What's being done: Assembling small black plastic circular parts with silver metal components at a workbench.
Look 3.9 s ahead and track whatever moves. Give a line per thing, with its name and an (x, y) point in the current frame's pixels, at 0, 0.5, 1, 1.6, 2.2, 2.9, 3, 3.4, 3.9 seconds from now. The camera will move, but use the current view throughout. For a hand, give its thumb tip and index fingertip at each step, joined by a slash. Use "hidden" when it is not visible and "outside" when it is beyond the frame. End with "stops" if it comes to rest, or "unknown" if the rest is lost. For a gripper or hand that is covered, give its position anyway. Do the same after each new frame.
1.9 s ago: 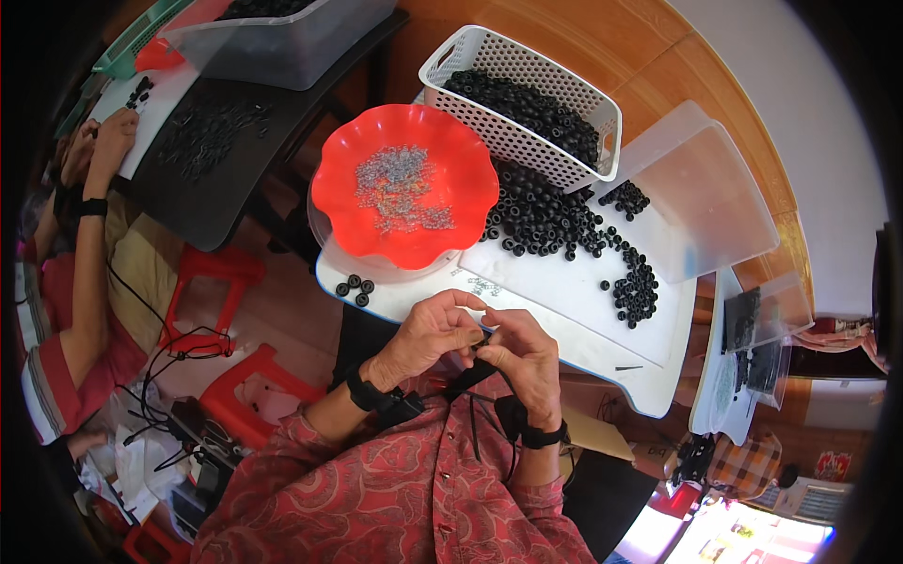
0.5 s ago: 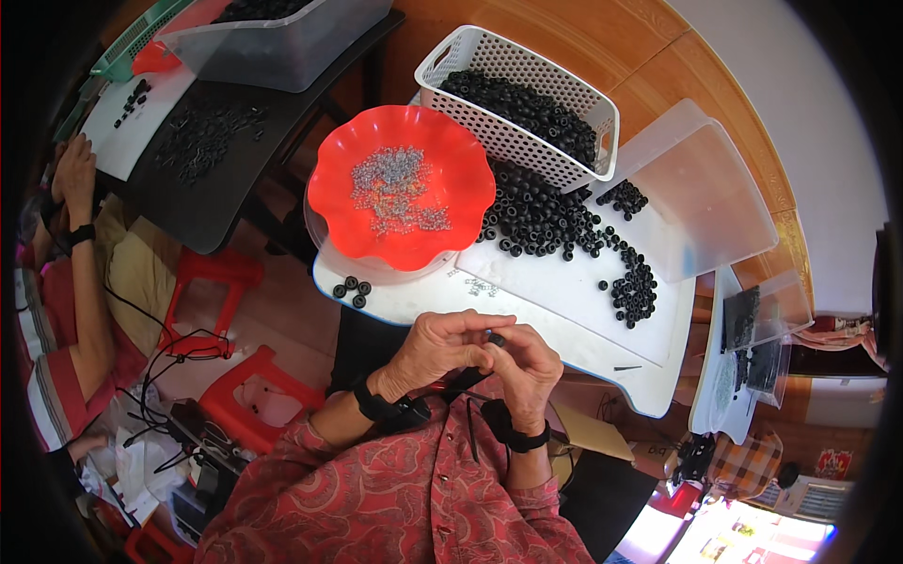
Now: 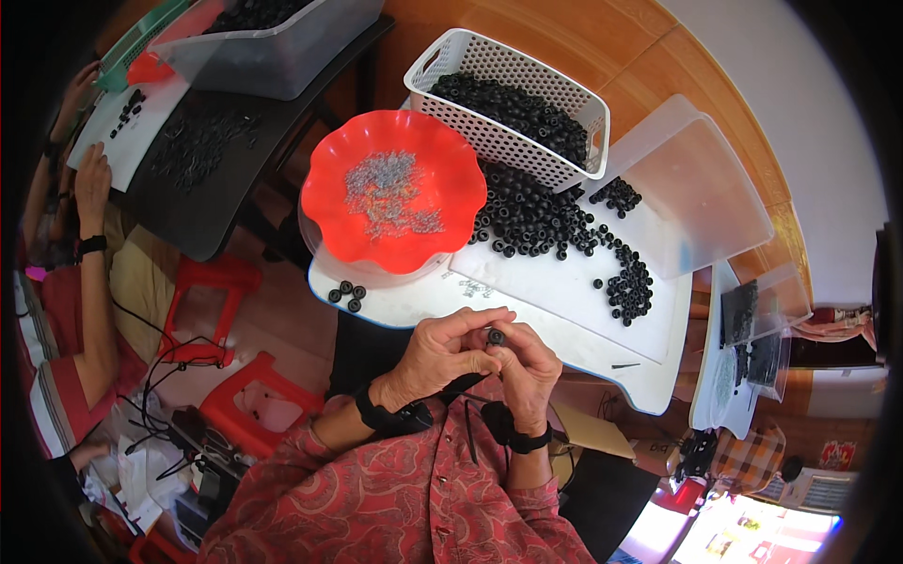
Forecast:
black plastic wheel assembly: (495, 337) (499, 327) (503, 317) hidden hidden hidden hidden hidden hidden
black plastic circular part: hidden hidden hidden hidden hidden hidden hidden (500, 277) (456, 291)
left hand: (500, 364)/(505, 313) (484, 330)/(492, 310) (502, 305)/(511, 305) (549, 121)/(549, 119) (556, 257)/(556, 248) (552, 271)/(550, 259) (556, 267)/(558, 257) (499, 271)/(507, 267) (449, 289)/(458, 281)
right hand: (491, 348)/(497, 323) (484, 344)/(494, 315) (527, 318)/(527, 304) (528, 308)/(532, 298) (529, 308)/(534, 300) (529, 310)/(534, 301) (530, 310)/(535, 301) (530, 308)/(535, 300) (506, 309)/(510, 298)

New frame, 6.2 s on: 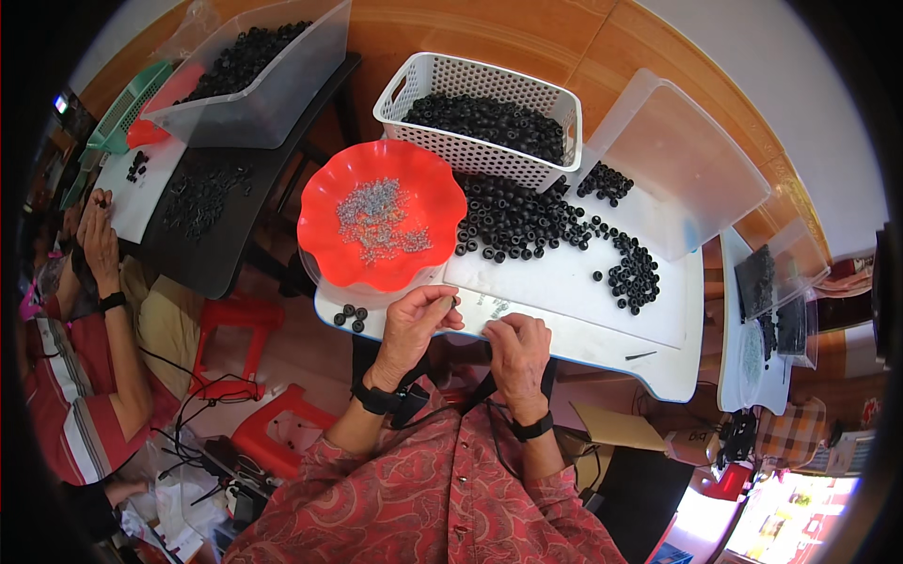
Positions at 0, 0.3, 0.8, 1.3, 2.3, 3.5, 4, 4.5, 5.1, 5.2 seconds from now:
black plastic circular part: (454, 300) (454, 300) (459, 300) (474, 313) (489, 328) (483, 307) (484, 305) (484, 302) (513, 315) (513, 316)
black plastic circular part: hidden hidden hidden hidden hidden hidden hidden (548, 285) (526, 314) (525, 315)
left hand: (445, 301)/(455, 291) (445, 300)/(455, 290) (450, 302)/(459, 292) (465, 312)/(476, 301) (481, 322)/(495, 316) (476, 303)/(490, 298) (476, 299)/(491, 294) (477, 298)/(490, 293) (503, 311)/(518, 302) (503, 312)/(519, 305)
right hand: (492, 332)/(495, 325) (495, 330)/(497, 324) (509, 322)/(505, 310) (498, 329)/(503, 310) (499, 332)/(504, 308) (609, 242)/(606, 239) (599, 239)/(601, 236) (554, 290)/(552, 277) (528, 321)/(530, 308) (527, 322)/(529, 310)

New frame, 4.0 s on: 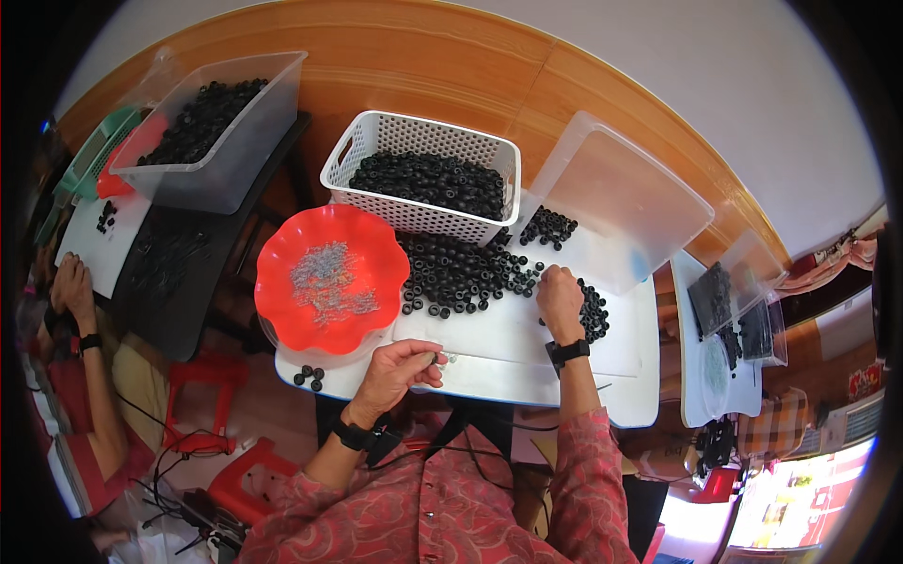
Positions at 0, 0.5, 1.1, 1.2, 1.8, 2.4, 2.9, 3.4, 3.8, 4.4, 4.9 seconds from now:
black plastic circular part: (433, 358) (433, 356) (460, 367) (460, 368) (464, 372) (460, 373) (459, 372) (460, 372) (459, 374) (459, 377) (455, 381)
black plastic circular part: hidden (493, 334) (473, 365) (472, 365) (471, 369) (470, 372) (468, 371) (469, 371) (467, 372) (467, 376) (463, 383)
left hand: (426, 354)/(439, 348) (425, 353)/(438, 346) (449, 364)/(464, 355) (450, 365)/(465, 357) (450, 368)/(466, 362) (446, 368)/(463, 358) (446, 368)/(461, 358) (447, 368)/(462, 359) (445, 370)/(461, 359) (443, 376)/(457, 366) (444, 379)/(455, 369)
right hand: (545, 282)/(546, 279) (500, 339)/(497, 327) (475, 371)/(476, 359) (474, 372)/(476, 360) (474, 375)/(476, 363) (474, 377)/(476, 366) (469, 377)/(472, 367) (471, 376)/(473, 367) (470, 377)/(473, 368) (468, 383)/(471, 373) (466, 386)/(468, 380)

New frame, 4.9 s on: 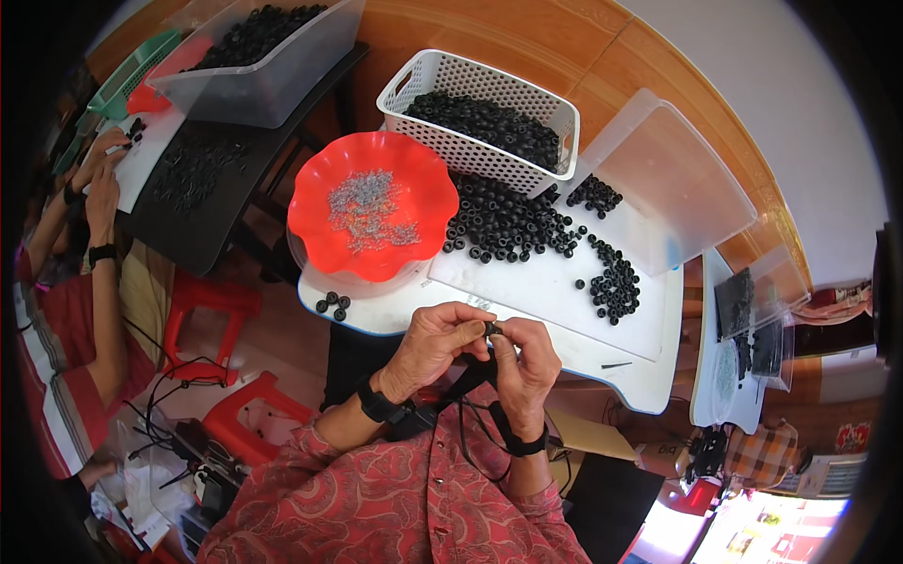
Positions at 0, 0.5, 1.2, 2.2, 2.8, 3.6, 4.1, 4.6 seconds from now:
black plastic circular part: (488, 329) (484, 328) (484, 332) (476, 328) stops
right hand: (499, 335)/(503, 329) (496, 335)/(501, 327) (495, 336)/(498, 329) (489, 335)/(494, 330) (481, 336)/(484, 329) (475, 340)/(481, 335) stops

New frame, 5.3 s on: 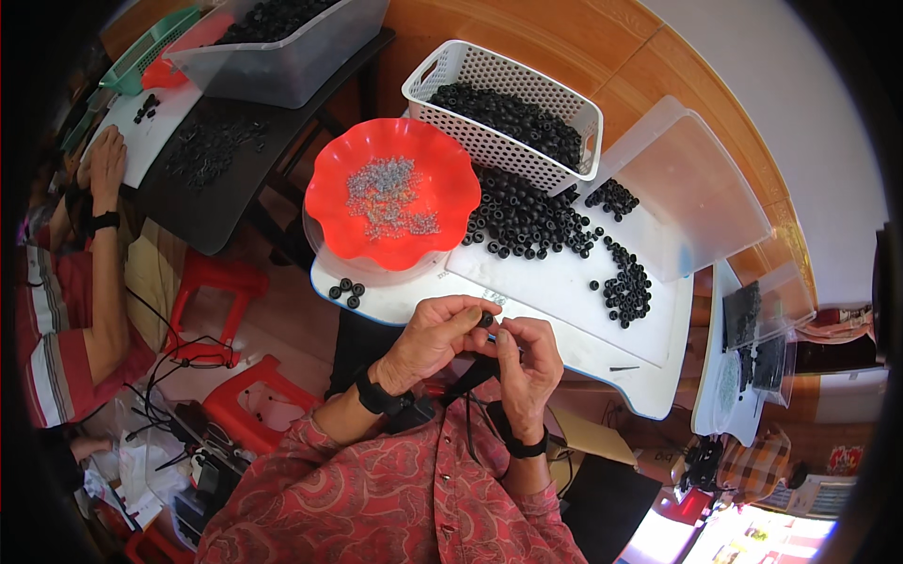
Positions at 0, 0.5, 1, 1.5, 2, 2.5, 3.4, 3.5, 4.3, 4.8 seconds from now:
black plastic circular part: (485, 319) (485, 321) (490, 324) (492, 327) (494, 326) (490, 325) (493, 331) (494, 330) (506, 337) (488, 313)
left hand: (477, 309)/(497, 309) (473, 311)/(495, 308) (476, 312)/(492, 305) (481, 317)/(482, 316) (480, 315)/(487, 315) (485, 318)/(505, 310) (489, 324)/(507, 323) (490, 319)/(509, 320) (505, 349)/(518, 323) (493, 326)/(503, 302)
right hand: (503, 333)/(508, 326) (498, 334)/(504, 326) (491, 337)/(505, 319) (493, 338)/(503, 324) (496, 336)/(508, 324) (494, 339)/(504, 317) (475, 336)/(492, 301) (485, 338)/(500, 302) (526, 337)/(497, 310) (525, 314)/(515, 305)

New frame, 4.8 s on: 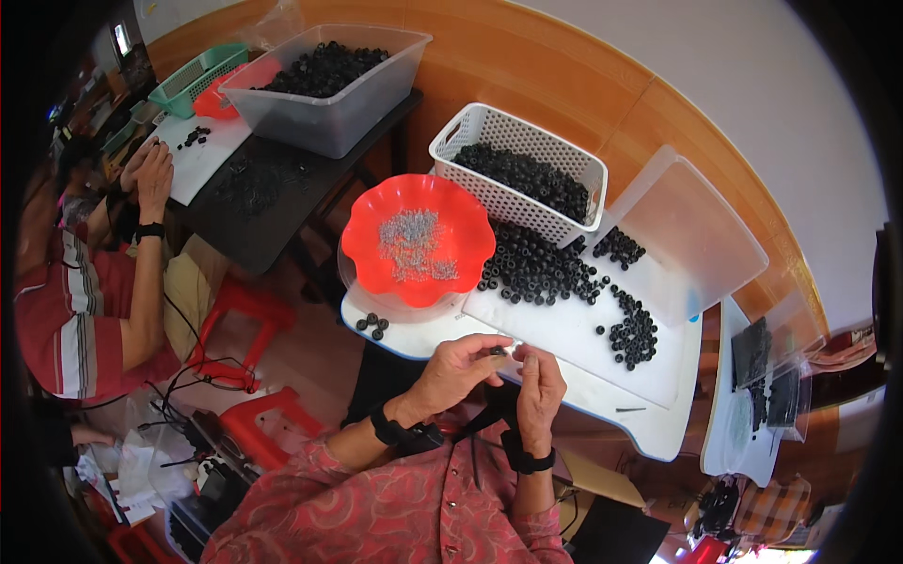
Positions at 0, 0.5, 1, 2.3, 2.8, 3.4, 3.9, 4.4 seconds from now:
handful of black circular parts: hidden hidden hidden (587, 276) (581, 298) (572, 326) stops
left hand: (501, 362)/(511, 342) (520, 223)/(519, 221) (535, 211)/(534, 211) (591, 300)/(592, 290) (588, 317)/(592, 315) (579, 298)/(584, 297) (572, 284)/(578, 284) (570, 306)/(578, 306)
right hand: (532, 355)/(523, 348) (534, 347)/(535, 344) (531, 347)/(533, 343) (547, 349)/(545, 345) stops

